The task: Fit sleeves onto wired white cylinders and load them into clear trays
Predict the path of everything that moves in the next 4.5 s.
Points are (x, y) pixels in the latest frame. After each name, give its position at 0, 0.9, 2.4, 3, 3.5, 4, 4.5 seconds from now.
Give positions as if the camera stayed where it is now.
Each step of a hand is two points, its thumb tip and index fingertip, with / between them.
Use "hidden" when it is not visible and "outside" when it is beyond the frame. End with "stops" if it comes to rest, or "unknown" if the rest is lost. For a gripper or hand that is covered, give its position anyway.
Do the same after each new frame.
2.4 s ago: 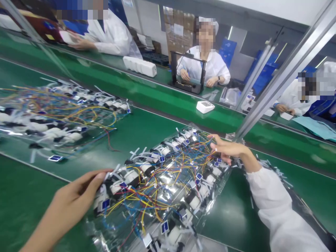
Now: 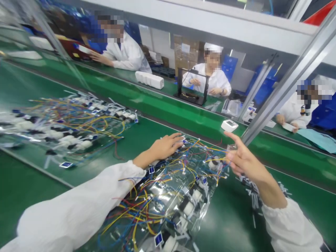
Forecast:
clear plastic tray of wired cylinders: (168, 196) (166, 188) (165, 191) (160, 198) (160, 198) (162, 198) (163, 200)
wired white cylinder with black sleeve: (214, 165) (213, 160) (212, 163) (210, 165) (211, 165) (213, 166) (253, 174)
left hand: (182, 143)/(184, 139) (174, 141)/(178, 137) (173, 141)/(180, 138) (195, 153)/(201, 152) (197, 150)/(201, 151) (177, 152)/(183, 145) (178, 153)/(185, 146)
right hand: (224, 153)/(223, 134) (223, 150)/(220, 150) (217, 156)/(218, 162) (215, 157)/(210, 157) (216, 156)/(211, 157) (219, 159)/(214, 160) (252, 154)/(244, 153)

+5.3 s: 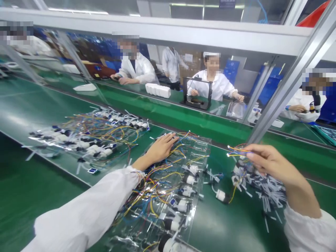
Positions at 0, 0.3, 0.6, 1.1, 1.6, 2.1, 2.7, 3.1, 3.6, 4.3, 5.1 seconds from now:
bunch of wired white cylinders: (186, 193) (186, 193) (186, 193) (183, 197) (178, 204) (180, 207) (180, 205) (189, 218) (233, 194) (219, 181) (219, 181)
right hand: (246, 154)/(240, 156) (226, 159)/(222, 160) (223, 158)/(215, 152) (174, 180)/(176, 166) (155, 208)/(161, 169) (149, 230)/(158, 176) (163, 191)/(171, 162) (168, 196)/(176, 164) (232, 158)/(228, 136) (227, 152)/(221, 138) (178, 222)/(179, 211)

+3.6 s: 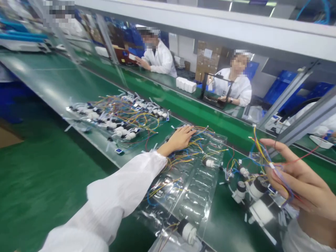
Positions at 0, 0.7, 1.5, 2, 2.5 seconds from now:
clear plastic tray of wired cylinders: (185, 183) (183, 179) (186, 183) (193, 171) (189, 173)
bunch of wired white cylinders: (260, 202) (235, 184) stops
right hand: (274, 167)/(261, 142) (251, 157)/(244, 141) (195, 215)/(196, 205) (191, 227)/(191, 219) (190, 248)/(181, 227)

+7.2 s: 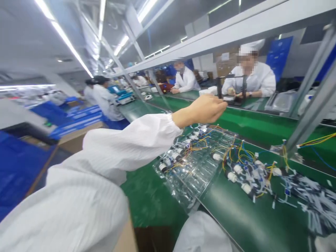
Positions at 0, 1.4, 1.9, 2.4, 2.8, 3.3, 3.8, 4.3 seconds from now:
wired white cylinder with black sleeve: (216, 156) (216, 156) (216, 156) (220, 156) (224, 153) (246, 153) (239, 153) hidden
left hand: (225, 110)/(220, 112) (178, 156)/(179, 157) (176, 152)/(185, 151) (209, 157)/(217, 157) (212, 158)/(221, 157) (242, 154)/(245, 159) (315, 121)/outside (307, 117)/(292, 127)

